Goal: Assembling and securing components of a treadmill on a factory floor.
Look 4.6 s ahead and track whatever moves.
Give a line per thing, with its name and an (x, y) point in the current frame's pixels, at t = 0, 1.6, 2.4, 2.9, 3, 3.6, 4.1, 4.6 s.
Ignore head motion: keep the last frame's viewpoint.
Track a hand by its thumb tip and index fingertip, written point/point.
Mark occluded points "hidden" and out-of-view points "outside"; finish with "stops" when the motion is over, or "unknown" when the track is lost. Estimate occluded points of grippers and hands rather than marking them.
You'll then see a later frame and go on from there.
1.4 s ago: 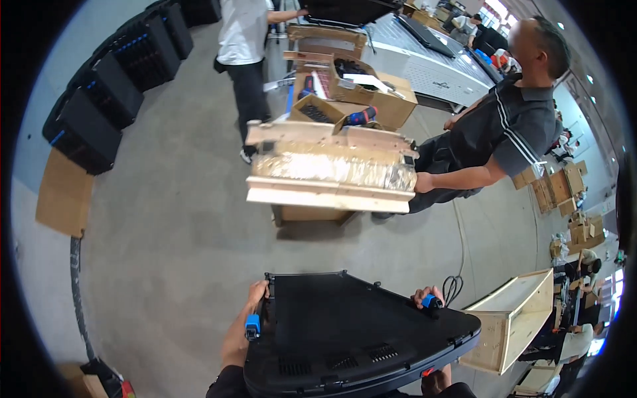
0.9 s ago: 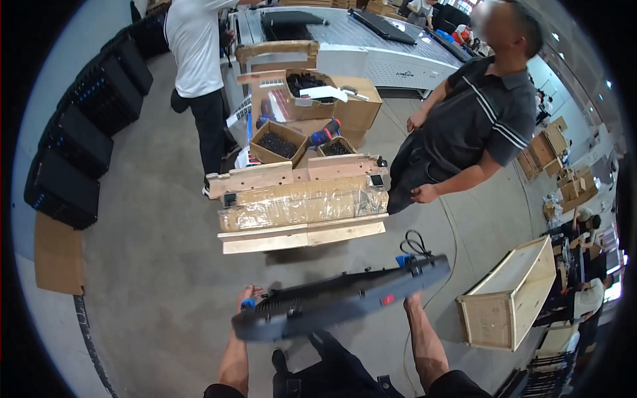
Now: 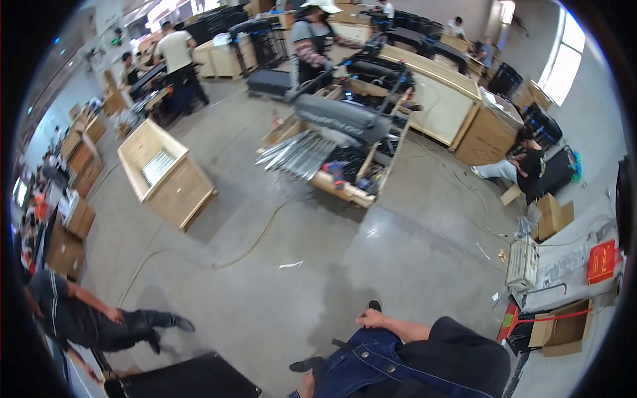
long black support bar: hidden hidden (359, 106) (386, 113) (401, 115) (428, 96) (400, 55) (365, 71)
dark treadmill deck with belt: hidden hidden (365, 30) (365, 30) (365, 30) (365, 30) (365, 30) (354, 67)
left hand: (308, 368)/(311, 367) (418, 235)/(420, 237) (433, 187)/(432, 194) (391, 135)/(391, 141) (385, 121)/(384, 127) (394, 93)/(396, 92) (389, 66)/(378, 64) (377, 98)/(375, 101)
right hand: (355, 321)/(358, 322) (383, 122)/(383, 122) (365, 115)/(368, 120) (413, 123)/(415, 127) (426, 122)/(429, 127) (453, 112)/(455, 120) (426, 69)/(420, 72) (372, 81)/(365, 81)

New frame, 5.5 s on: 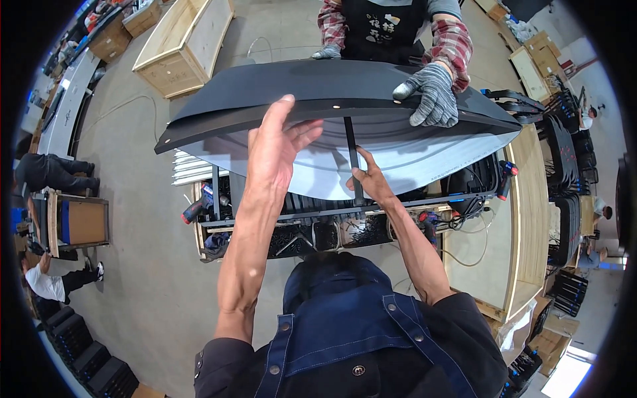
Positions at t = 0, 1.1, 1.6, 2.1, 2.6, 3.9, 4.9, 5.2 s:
long black support bar: (353, 159) (358, 192) (352, 200) hidden hidden hidden hidden hidden
dark treadmill deck with belt: (338, 114) (346, 127) (347, 124) (343, 142) (333, 139) (362, 137) (338, 144) (338, 144)
black pneumatic screwdriver: hidden hidden hidden hidden hidden (481, 210) (515, 234) (546, 261)
left hand: (287, 98)/(302, 99) (306, 178)/(311, 177) (273, 189)/(282, 187) (260, 209)/(266, 212) (268, 212)/(274, 220) (237, 208)/(245, 206) (293, 251)/(290, 254) (293, 234)/(288, 236)
right hand: (354, 170)/(357, 149) (354, 190)/(357, 192) (463, 172)/(457, 163) (478, 171)/(476, 184) (469, 180)/(467, 190) (483, 212)/(483, 212) (517, 225)/(515, 227) (556, 256)/(550, 244)

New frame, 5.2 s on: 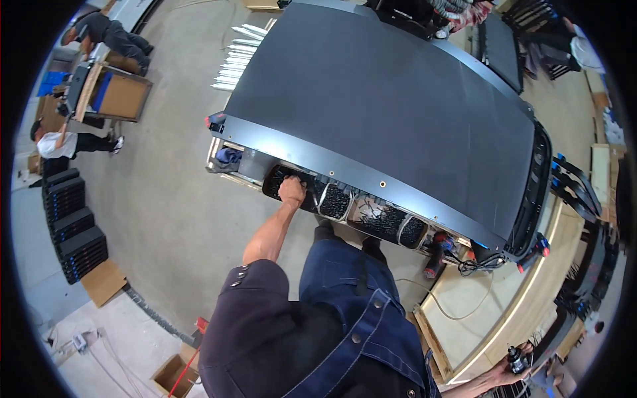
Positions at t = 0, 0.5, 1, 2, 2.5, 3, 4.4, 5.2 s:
black pneumatic screwdriver: (517, 360) (466, 286) (461, 255) (399, 189) (417, 187) (413, 190) stops
small metal wrench: (293, 193) (293, 193) (293, 193) (293, 193) (293, 193) hidden (360, 285) (367, 272)
left hand: (304, 183)/(298, 182) (340, 209)/(344, 204) (381, 249)/(385, 240) (353, 181)/(363, 186) (344, 173)/(345, 171) (304, 193)/(303, 186) (363, 248)/(364, 243) (378, 224)/(376, 227)
right hand: (527, 365)/(530, 349) (481, 289)/(499, 254) (485, 242)/(489, 218) (378, 194)/(372, 173) (387, 184)/(397, 151) (347, 222)/(352, 221) (378, 247)/(378, 238) (411, 225)/(414, 209)

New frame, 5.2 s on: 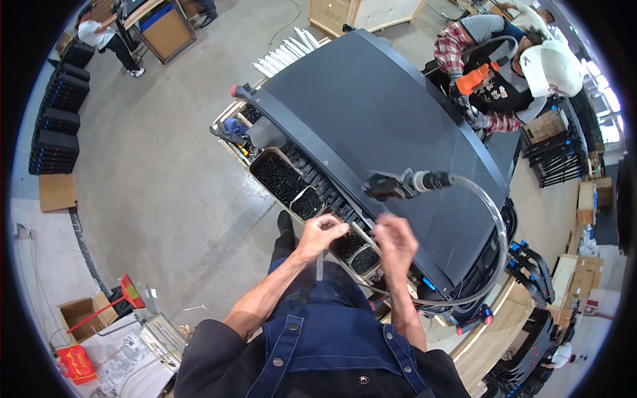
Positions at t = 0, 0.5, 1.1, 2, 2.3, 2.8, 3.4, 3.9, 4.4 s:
black pneumatic screwdriver: (396, 185) (402, 188) (396, 181) (390, 181) (394, 191) (425, 284) (439, 348) (433, 327) (437, 323)
small metal wrench: (320, 264) (335, 226) (336, 219) (315, 198) (311, 194) (283, 178) stops
left hand: (345, 225)/(341, 230) (362, 196)/(362, 203) (361, 200)/(361, 196) (344, 200)/(342, 197) (308, 194)/(306, 188) (348, 199)/(352, 196) (333, 171)/(338, 175) (332, 167)/(338, 179) (337, 194)/(334, 203)
right hand: (377, 228)/(384, 215) (378, 198)/(401, 157) (372, 186)/(389, 169) (365, 172)/(387, 153) (380, 177)/(402, 165) (420, 272)/(430, 275) (429, 340)/(433, 343) (423, 322)/(425, 324) (400, 305)/(408, 308)

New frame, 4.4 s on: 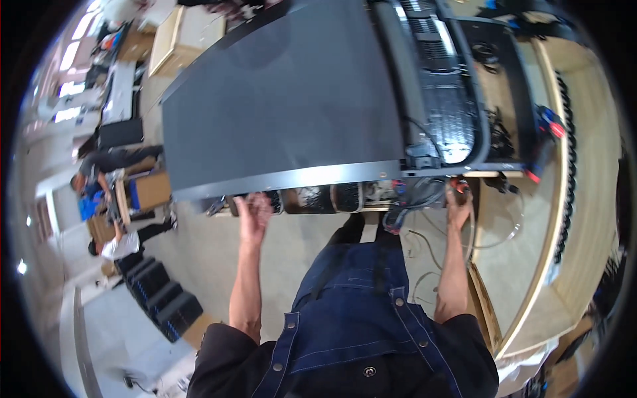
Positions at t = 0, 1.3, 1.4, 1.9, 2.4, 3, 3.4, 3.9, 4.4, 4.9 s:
orange pneumatic screwdriver: (459, 187) (438, 296) (433, 304) (376, 328) (322, 286) (410, 273) (386, 203) (356, 177) (349, 178) (316, 251)
left hand: (241, 198)/(257, 198) (312, 200)/(317, 195) (309, 199)/(315, 196) (303, 195)/(313, 192) (299, 228)/(313, 225) (368, 196)/(381, 199) (384, 165)/(396, 175) (352, 216)/(368, 203) (323, 220)/(336, 200) (290, 222)/(305, 216)
right hand: (449, 192)/(462, 186) (478, 291)/(463, 268) (473, 300)/(460, 280) (391, 318)/(426, 300) (332, 270)/(356, 237) (407, 245)/(448, 217) (365, 183)/(374, 155) (345, 179)/(340, 154) (332, 177)/(332, 145) (319, 238)/(334, 187)

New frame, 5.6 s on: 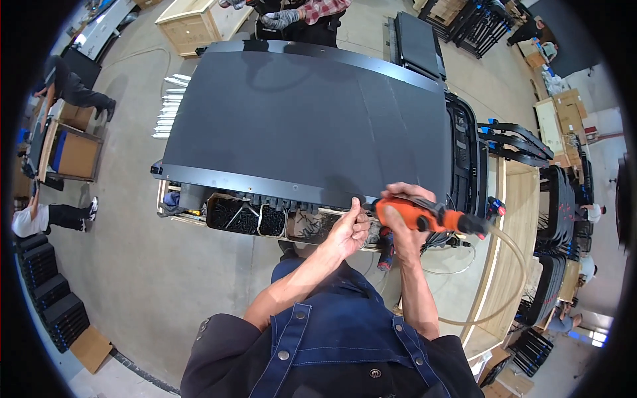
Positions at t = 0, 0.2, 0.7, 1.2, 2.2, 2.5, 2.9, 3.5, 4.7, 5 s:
orange pneumatic screwdriver: (418, 216) (385, 199) (387, 196) (399, 208) (255, 175) (233, 168) (238, 168) (242, 176) (138, 156) (137, 157)
left hand: (353, 198)/(366, 208) (349, 212)/(361, 221) (330, 229)/(339, 227) (306, 217)/(313, 220) (258, 186)/(265, 195) (259, 213)/(271, 212) (229, 214)/(246, 221) (210, 206)/(219, 202) (181, 185)/(190, 195) (189, 193)/(196, 208)
right hand: (386, 208)/(406, 189) (354, 204)/(364, 180) (355, 200)/(364, 182) (383, 210)/(399, 178) (231, 184)/(238, 156) (219, 188)/(213, 166) (222, 185)/(218, 163) (232, 181)/(246, 141) (138, 173)/(129, 155) (138, 176)/(129, 160)

